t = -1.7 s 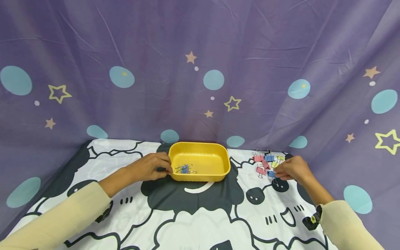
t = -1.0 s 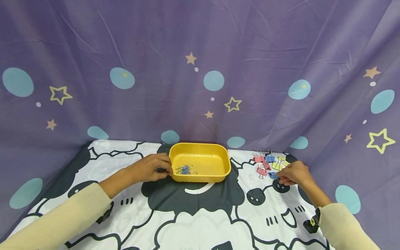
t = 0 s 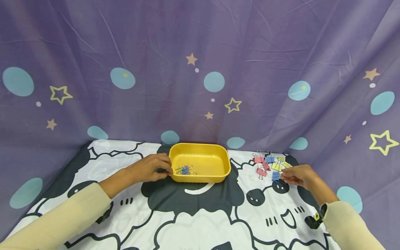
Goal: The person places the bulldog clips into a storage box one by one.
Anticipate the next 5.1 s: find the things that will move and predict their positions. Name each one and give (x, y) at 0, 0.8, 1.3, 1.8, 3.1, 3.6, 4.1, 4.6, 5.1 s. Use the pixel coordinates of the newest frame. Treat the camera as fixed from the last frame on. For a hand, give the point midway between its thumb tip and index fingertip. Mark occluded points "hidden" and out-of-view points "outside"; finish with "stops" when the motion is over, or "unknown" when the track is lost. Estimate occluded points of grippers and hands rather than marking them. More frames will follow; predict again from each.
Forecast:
blue bulldog clip: (276, 176) (278, 174) (274, 169) (267, 163) (249, 155) (238, 154) (229, 152) (222, 154) (213, 157)
right hand: (277, 173) (280, 172) (277, 167) (271, 161) (253, 152) (241, 149) (233, 148) (226, 148) (217, 150)

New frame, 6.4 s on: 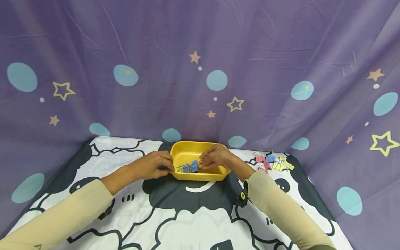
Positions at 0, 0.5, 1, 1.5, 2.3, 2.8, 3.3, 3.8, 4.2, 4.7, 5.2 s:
pink bulldog clip: (262, 169) (262, 169) (262, 169) (262, 169) (262, 169) (261, 171) (256, 170) (255, 170) (254, 170) (252, 169) (247, 157)
right hand: (197, 160) (208, 156) (221, 151) (236, 152) (262, 166) (259, 172) (257, 169) (256, 168) (255, 166) (254, 165) (249, 155)

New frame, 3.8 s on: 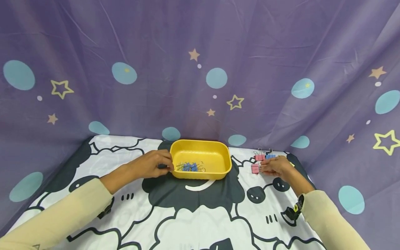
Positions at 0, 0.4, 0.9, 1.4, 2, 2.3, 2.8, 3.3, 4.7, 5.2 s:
pink bulldog clip: (255, 169) (254, 169) (252, 168) (247, 156) (234, 142) (227, 141) (214, 144) (199, 146) (180, 158) (180, 158)
right hand: (256, 167) (255, 165) (254, 164) (249, 153) (237, 138) (230, 137) (216, 139) (200, 141) (183, 150) (198, 143)

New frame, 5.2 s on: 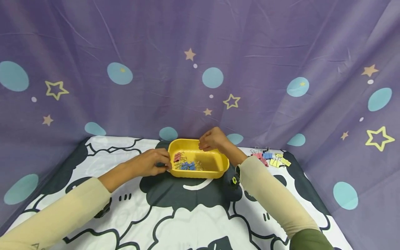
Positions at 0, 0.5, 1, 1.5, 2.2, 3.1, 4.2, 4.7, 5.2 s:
yellow bulldog clip: (286, 162) (286, 162) (286, 162) (286, 162) (286, 162) (284, 162) (285, 163) (288, 161) (283, 154)
right hand: (195, 142) (209, 138) (225, 136) (244, 138) (268, 147) (285, 159) (289, 161) (291, 161) (287, 152)

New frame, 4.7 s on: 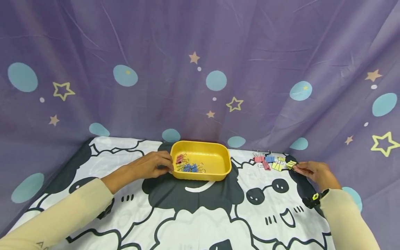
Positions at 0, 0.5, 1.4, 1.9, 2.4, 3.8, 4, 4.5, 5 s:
yellow bulldog clip: (291, 165) (286, 157) (264, 146) (252, 146) (240, 146) (212, 161) (209, 164) (202, 166) (201, 169)
right hand: (294, 164) (289, 155) (267, 144) (255, 142) (241, 142) (213, 155) (209, 158) (203, 161) (213, 156)

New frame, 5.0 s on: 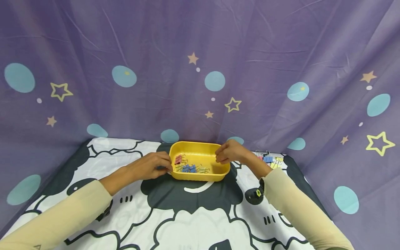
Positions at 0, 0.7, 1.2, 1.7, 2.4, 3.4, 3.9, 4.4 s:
right hand: (212, 157) (234, 149) (250, 149) (265, 151) (273, 156) (275, 163) stops

